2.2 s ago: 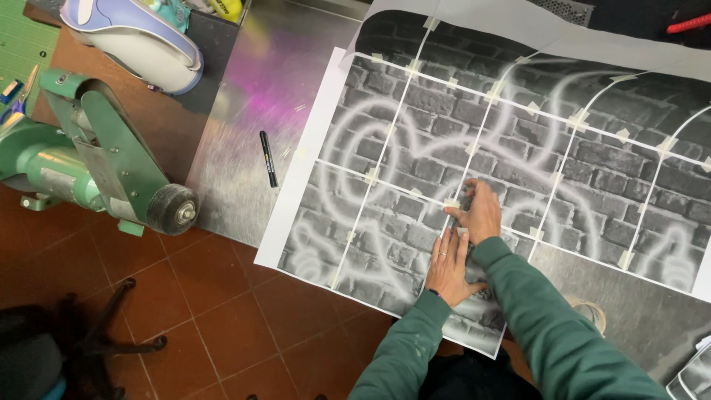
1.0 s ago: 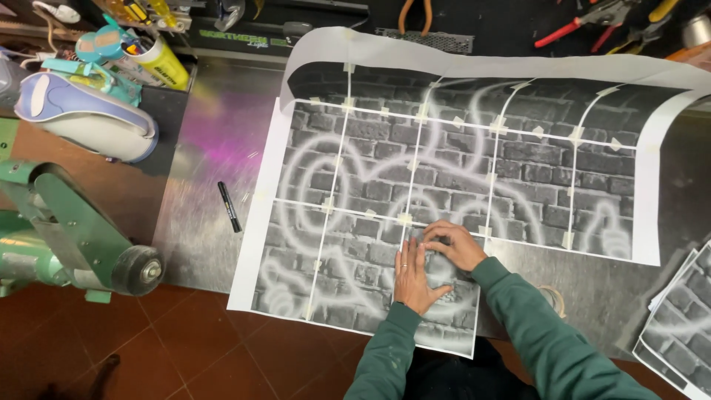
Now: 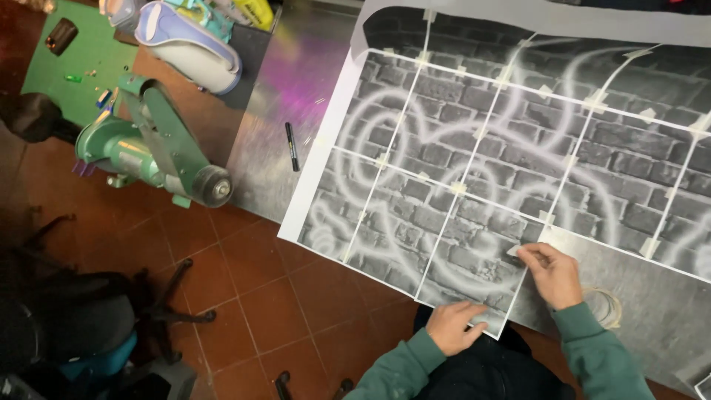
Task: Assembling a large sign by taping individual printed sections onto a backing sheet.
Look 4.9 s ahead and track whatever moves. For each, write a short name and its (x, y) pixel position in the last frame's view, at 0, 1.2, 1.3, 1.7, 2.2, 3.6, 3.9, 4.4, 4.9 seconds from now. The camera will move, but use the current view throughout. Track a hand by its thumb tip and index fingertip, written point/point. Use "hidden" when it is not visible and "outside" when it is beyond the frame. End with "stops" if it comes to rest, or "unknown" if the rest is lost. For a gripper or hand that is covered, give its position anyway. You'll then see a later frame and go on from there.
roll of masking tape: (600, 308) (600, 308) (600, 308) (600, 308) (600, 308) (600, 308) (604, 312) (602, 320) (627, 332)
small piece of masking tape: (513, 251) (435, 249) stops
left hand: (480, 323)/(482, 308) (438, 284)/(437, 262) (438, 285)/(437, 262) (445, 283)/(440, 262) (452, 281)/(440, 259) (622, 383)/(636, 364) (613, 338)/(623, 318) (607, 350)/(614, 344) (644, 373)/(649, 362)
right hand: (520, 254)/(522, 251) (438, 248)/(445, 247) (438, 248)/(446, 247) (436, 249)/(444, 248) (435, 238)/(456, 228) outside outside outside outside

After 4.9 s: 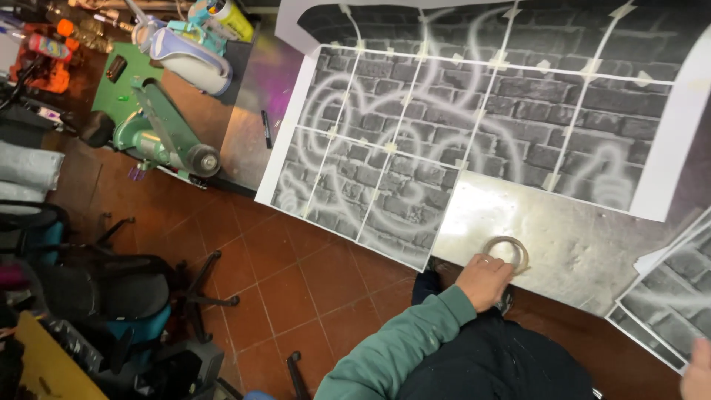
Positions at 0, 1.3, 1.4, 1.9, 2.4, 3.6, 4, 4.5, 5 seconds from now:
roll of masking tape: (504, 257) (362, 252) (334, 230) (302, 187) (316, 190) stops
small piece of masking tape: hidden (427, 235) (427, 231) (413, 247) (410, 255) (400, 256) stops
left hand: (506, 283)/(510, 274) (323, 260)/(325, 251) (299, 241)/(302, 227) (268, 202)/(262, 184) (352, 251)/(357, 251) (364, 255)/(370, 257) (358, 246)/(363, 246) (362, 250)/(366, 251) (364, 249)/(368, 254)
right hand: (673, 341)/(693, 328) (374, 232)/(376, 232) (371, 226)/(372, 224) (360, 239)/(364, 235) (349, 243)/(353, 241) (334, 243)/(342, 229) (343, 237)/(347, 232) (344, 237)/(347, 232) (395, 233)/(400, 230)

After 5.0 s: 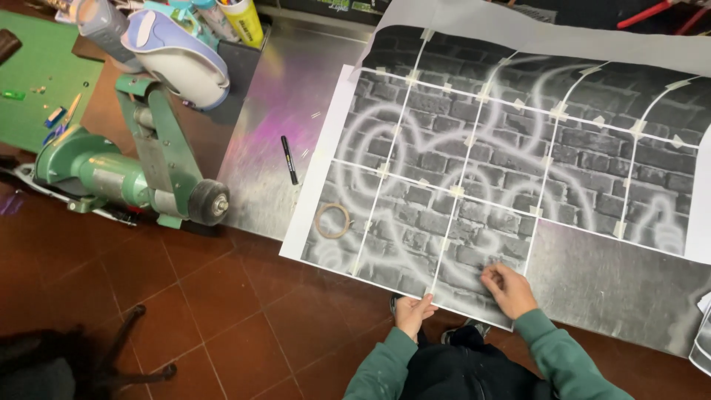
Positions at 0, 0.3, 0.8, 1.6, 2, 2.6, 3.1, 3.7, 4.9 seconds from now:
roll of masking tape: (332, 220) (332, 220) (332, 220) (491, 278) outside outside stops
brick print sheet with curved white line: hidden hidden hidden outside outside outside outside (604, 292) (597, 296)
left hand: (431, 295)/(431, 300) (438, 290)/(438, 298) (418, 286)/(415, 289) (527, 306)/(529, 301) outside outside outside (564, 333)/(558, 328) (537, 342)/(536, 340)
right hand: (483, 280)/(485, 276) (537, 295)/(539, 292) (555, 295)/(558, 293) outside outside outside outside outside (650, 331)/(650, 303)

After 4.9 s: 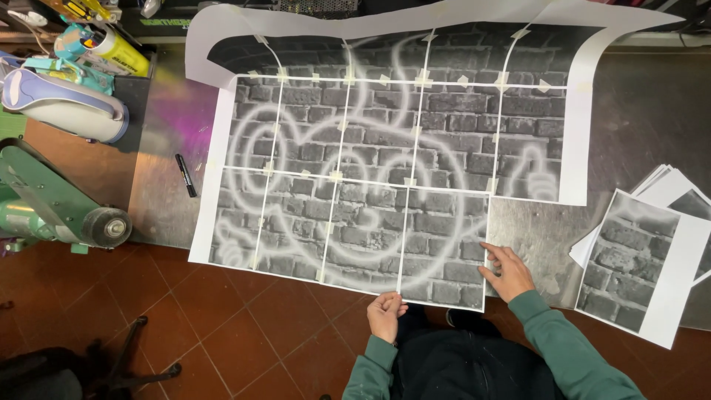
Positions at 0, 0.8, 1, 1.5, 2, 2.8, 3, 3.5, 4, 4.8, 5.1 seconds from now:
brick print sheet with wide white side margin: (642, 267) (642, 267) (642, 267) (642, 267) (642, 267) (658, 254) (641, 257) (555, 212) (504, 278) (522, 258) (541, 262)
white sheet with dark brick corner print: (683, 202) (683, 202) (683, 202) (683, 202) (683, 202) (683, 202) (683, 202) (709, 232) outside outside outside
left hand: (399, 296)/(400, 294) (396, 297)/(396, 298) (395, 300)/(393, 301) (393, 307)/(397, 309) (434, 327)/(429, 336) (576, 290)/(562, 278) (579, 290)/(570, 287) (488, 283)/(485, 278) (446, 323)/(446, 319) (460, 294)/(461, 291) (475, 294)/(476, 292)
right hand: (481, 270)/(481, 244) (478, 277)/(477, 246) (477, 278)/(476, 246) (474, 275)/(474, 246) (502, 282)/(505, 257) (673, 320)/(662, 315) (638, 318)/(628, 316) (608, 282)/(601, 249) (644, 242)/(634, 225) (627, 250)/(622, 239) (587, 243)/(587, 238)

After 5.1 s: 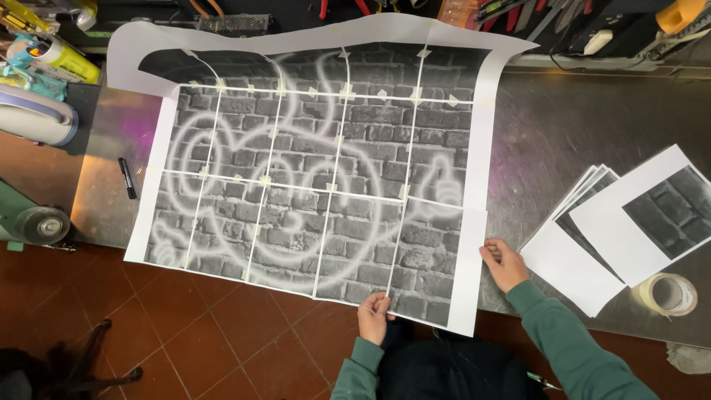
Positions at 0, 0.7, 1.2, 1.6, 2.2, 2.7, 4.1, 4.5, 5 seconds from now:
roll of masking tape: (665, 294) (665, 294) (665, 294) (665, 294) (665, 294) (665, 294) (665, 294) (665, 294) (558, 302)
brick print sheet with wide white side margin: (438, 267) (436, 261) (433, 260) (434, 260) (433, 262) (432, 262) (447, 249) stops
left hand: (388, 298)/(390, 296) (392, 299)/(392, 298) (387, 304)/(385, 303) (389, 305)/(387, 303) (388, 307)/(385, 306) (383, 326)/(384, 326) (404, 335)/(401, 331) (454, 329)/(450, 324) (585, 345)/(596, 310)
right hand: (481, 250)/(484, 245) (473, 252)/(486, 241) (473, 254)/(486, 240) (472, 255)/(486, 240) (471, 258)/(485, 243) (470, 261)/(484, 245) (496, 262)/(510, 250) (649, 312)/(684, 299) (576, 325)/(575, 308)

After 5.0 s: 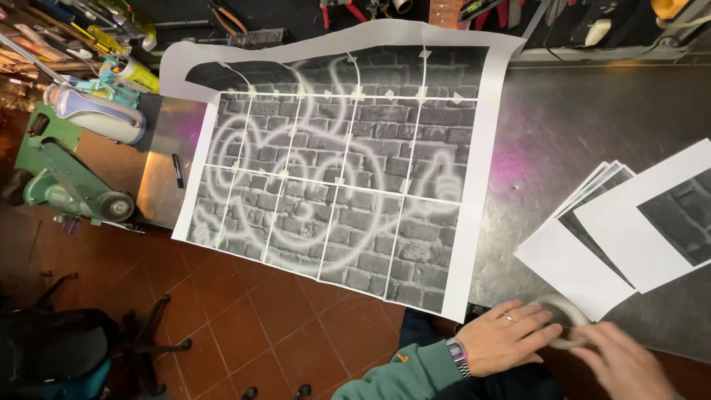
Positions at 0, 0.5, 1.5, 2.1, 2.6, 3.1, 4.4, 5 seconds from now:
roll of masking tape: (554, 321) (473, 304) (433, 281) (491, 268) (521, 206) stops
brick print sheet with curved white line: (361, 241) (361, 241) (361, 241) (361, 241) (361, 241) (361, 241) (363, 243) (387, 255)
strip of masking tape: hidden hidden (476, 308) (542, 289) (565, 286) (506, 269) hidden (321, 223)
left hand: (542, 362)/(556, 327) (480, 334)/(465, 326) (426, 303)/(440, 299) (499, 296)/(517, 293) (519, 225)/(555, 205) (511, 272)/(515, 261) (294, 272)/(289, 251) (335, 252)/(318, 221)
right hand: (577, 349)/(580, 331) (491, 323)/(493, 306) (496, 298)/(496, 291) (540, 288)/(544, 283) (569, 279)/(592, 249) (515, 284)/(529, 255) (346, 260)/(354, 242) (340, 243)/(342, 208)

